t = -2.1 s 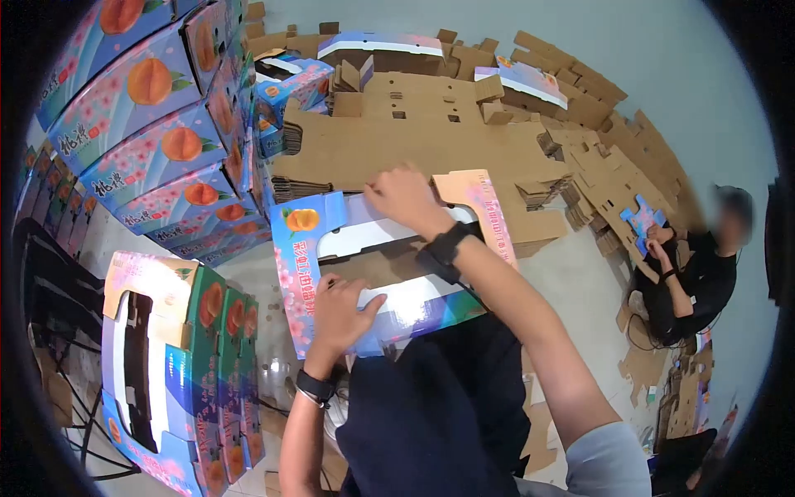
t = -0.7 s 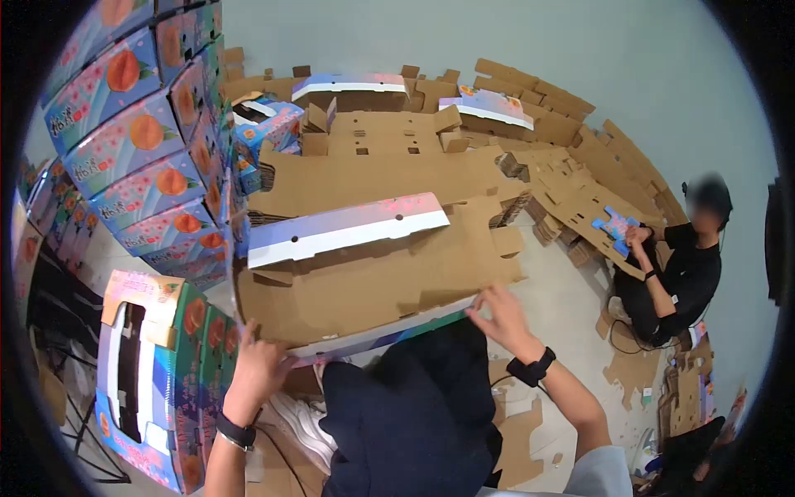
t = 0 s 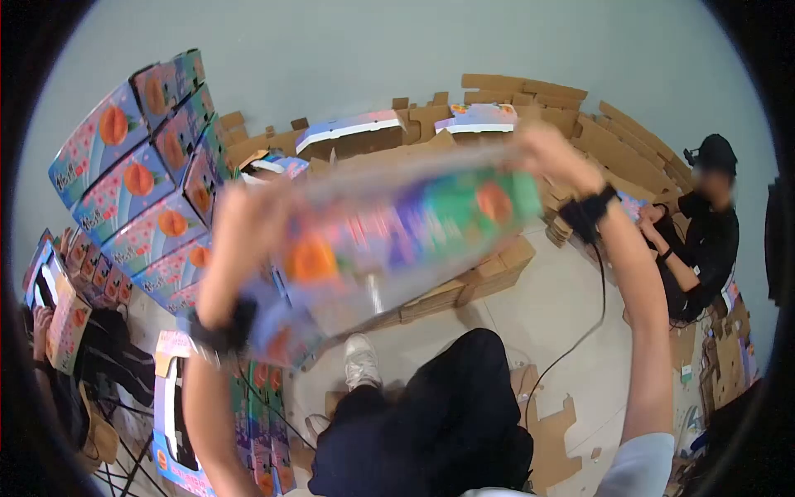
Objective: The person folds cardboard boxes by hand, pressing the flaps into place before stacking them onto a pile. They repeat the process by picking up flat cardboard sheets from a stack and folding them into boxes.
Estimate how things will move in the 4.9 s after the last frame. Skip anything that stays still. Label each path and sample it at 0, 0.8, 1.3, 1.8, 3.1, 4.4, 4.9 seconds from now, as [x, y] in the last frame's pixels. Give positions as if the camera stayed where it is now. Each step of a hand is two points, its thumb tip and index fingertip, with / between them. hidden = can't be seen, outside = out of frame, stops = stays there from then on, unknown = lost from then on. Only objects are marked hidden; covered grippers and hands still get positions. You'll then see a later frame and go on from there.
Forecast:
peach-print cardboard box: [391, 236] [392, 233] [410, 204] [383, 215] [402, 204] [403, 228] [403, 218]
left hand: [280, 203]/[282, 198] [370, 327]/[381, 305] [376, 209]/[399, 183] [317, 314]/[324, 288] [334, 236]/[341, 216] [338, 291]/[355, 294] [349, 260]/[354, 258]
right hand: [511, 168]/[513, 159] [499, 286]/[488, 272] [526, 249]/[518, 226] [465, 266]/[447, 249] [501, 198]/[483, 184] [537, 270]/[533, 266] [488, 237]/[489, 243]

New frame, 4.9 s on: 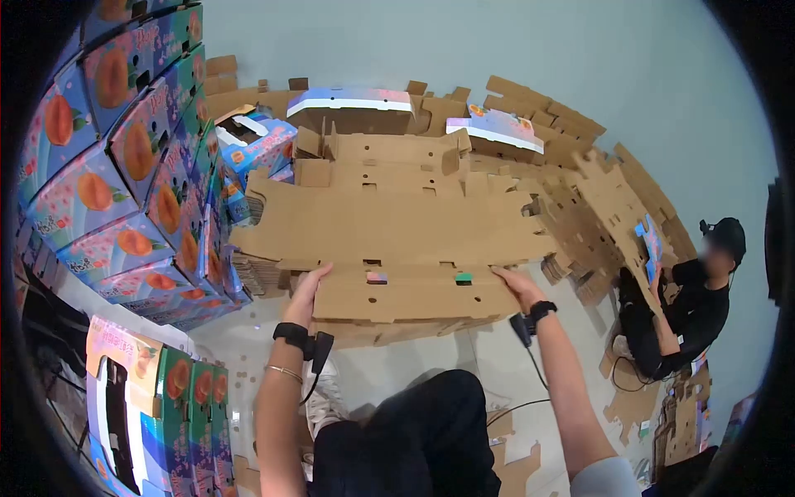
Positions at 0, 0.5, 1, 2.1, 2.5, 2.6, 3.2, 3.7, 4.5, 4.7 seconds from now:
peach-print cardboard box: [404, 226] [437, 208] [439, 181] [424, 219] [449, 225] [423, 220] [422, 283] stops
peach-print cardboard box: [134, 410] [134, 410] [134, 410] [134, 410] [134, 410] [134, 410] [134, 410] [151, 411] [363, 320] [365, 321]
left hand: [328, 267]/[333, 264] [336, 239]/[329, 221] [330, 220]/[328, 208] [337, 271]/[327, 270] [304, 281]/[292, 258] [300, 293]/[290, 265] [222, 355]/[203, 321] [177, 447]/[164, 461] [402, 354]/[386, 341] [387, 366]/[380, 349]
right hand: [496, 269]/[493, 274] [517, 206]/[515, 196] [516, 202]/[512, 196] [509, 281]/[521, 261] [469, 297]/[474, 277] [469, 298]/[473, 277] [406, 326]/[410, 299] [378, 433]/[369, 391] [422, 391]/[407, 359] [424, 393]/[411, 370]

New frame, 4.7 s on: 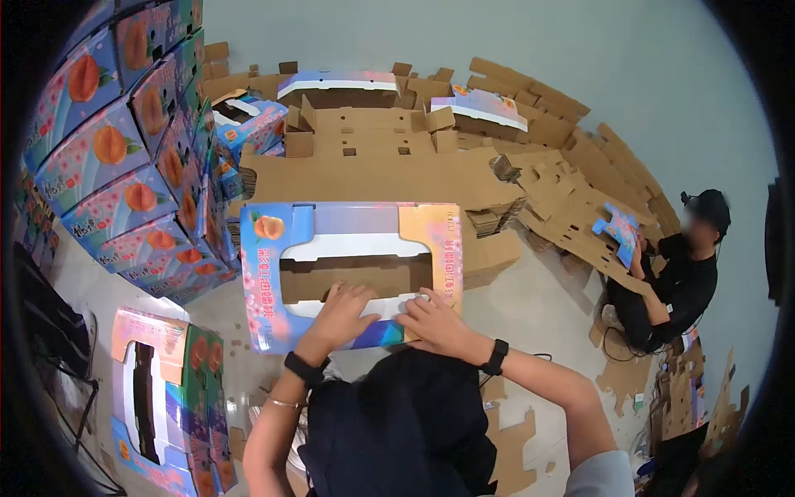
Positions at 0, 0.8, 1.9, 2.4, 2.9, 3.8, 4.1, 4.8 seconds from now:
peach-print cardboard box: [354, 276] [317, 245] [319, 252] [395, 255] [369, 273] [359, 260] [342, 259] [367, 286]
left hand: [376, 315]/[368, 299] [346, 270]/[326, 277] [342, 290]/[322, 299] [326, 317]/[324, 298] [314, 303]/[349, 268] [345, 332]/[342, 319] [267, 345]/[259, 347] [321, 399]/[314, 379]
right hand: [413, 344]/[399, 318] [386, 284]/[385, 274] [360, 321]/[376, 319] [447, 260]/[450, 243] [374, 361]/[368, 348] [372, 328]/[361, 287] [377, 319]/[370, 276] [463, 351]/[447, 334]

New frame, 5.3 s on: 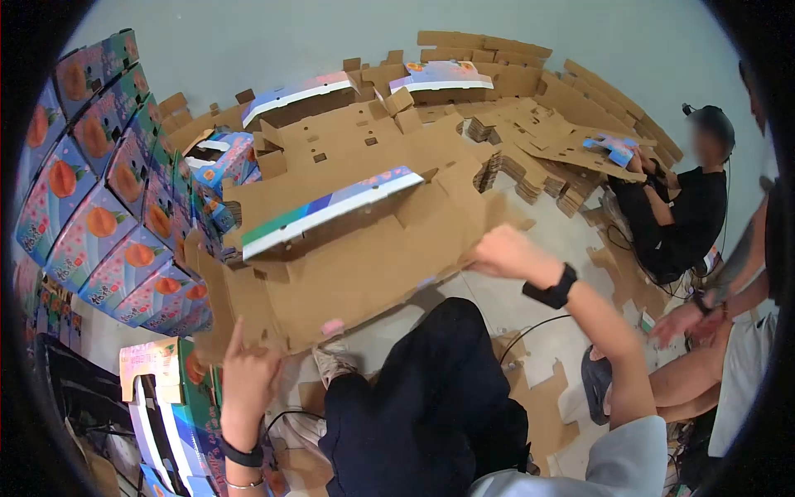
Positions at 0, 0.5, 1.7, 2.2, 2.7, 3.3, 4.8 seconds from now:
peach-print cardboard box: [354, 267] [357, 162] [377, 179] [363, 141] [364, 176] stops
left hand: [282, 365]/[276, 363] [182, 163]/[198, 137] [304, 290]/[313, 260] [293, 285]/[290, 255] [304, 288]/[307, 261] [294, 287]/[293, 257] [310, 281]/[313, 254]
right hand: [472, 274]/[478, 267] [521, 85]/[504, 69] [473, 226]/[457, 209] [439, 146]/[416, 134] [468, 228]/[450, 213] [457, 226]/[438, 210] [471, 214]/[455, 199]

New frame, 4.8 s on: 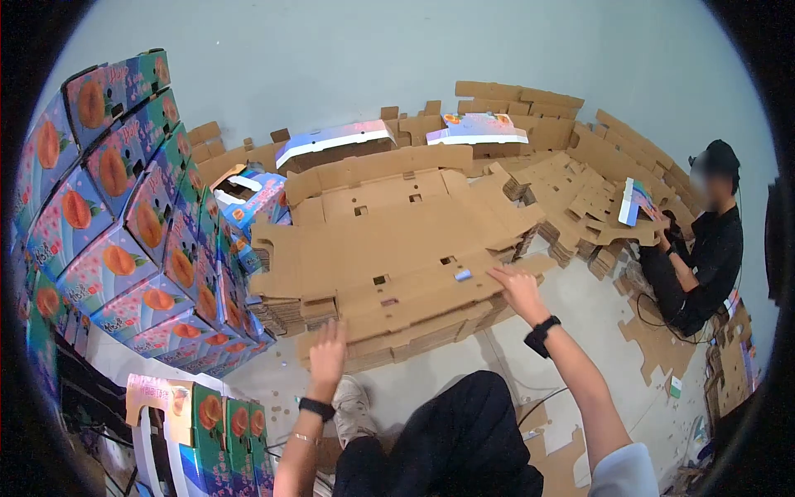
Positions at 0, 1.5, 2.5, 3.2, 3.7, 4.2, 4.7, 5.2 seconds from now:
peach-print cardboard box: [400, 236] [419, 235] [393, 239] [395, 244] [395, 244] [394, 241] [390, 235] [390, 235]
peach-print cardboard box: [43, 335] [43, 335] [43, 335] [43, 335] [43, 335] [43, 335] [135, 445] [187, 457]
left hand: [336, 345]/[341, 319] [351, 337]/[359, 312] [328, 355]/[332, 329] [344, 367]/[330, 329] [345, 366]/[331, 331] [337, 371]/[323, 328] [128, 460]/[126, 464] outside
right hand: [507, 286]/[492, 271] [528, 289]/[515, 274] [499, 288]/[481, 273] [499, 316]/[490, 284] [468, 298]/[464, 285] [453, 312]/[453, 296] [435, 413]/[436, 412] [454, 421]/[443, 413]

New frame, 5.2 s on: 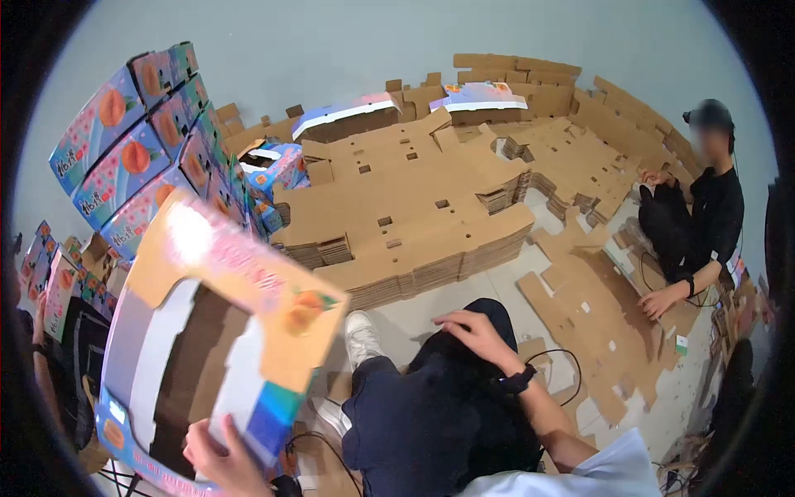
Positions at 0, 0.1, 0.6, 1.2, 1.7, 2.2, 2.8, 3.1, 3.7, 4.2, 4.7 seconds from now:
peach-print cardboard box: [211, 354] [257, 326] [373, 273] [378, 285] [381, 281] [355, 244] [355, 249] [369, 247] [396, 284] [393, 284] [387, 287]
left hand: [231, 417]/[211, 422] [275, 399]/[254, 404] [386, 288]/[369, 287] [387, 305]/[375, 311] [369, 318]/[360, 309] [369, 279]/[354, 277] [366, 279]/[352, 277] [380, 286]/[367, 290] [394, 319]/[379, 315] stops
right hand: [448, 327]/[438, 321] [469, 307]/[458, 297] [439, 293]/[425, 280] [428, 328]/[426, 321] [447, 322]/[442, 316] [393, 318]/[390, 304] [384, 309]/[387, 315] [404, 276]/[404, 269] [426, 222]/[415, 212] [369, 253]/[354, 233] [347, 220]/[358, 222]

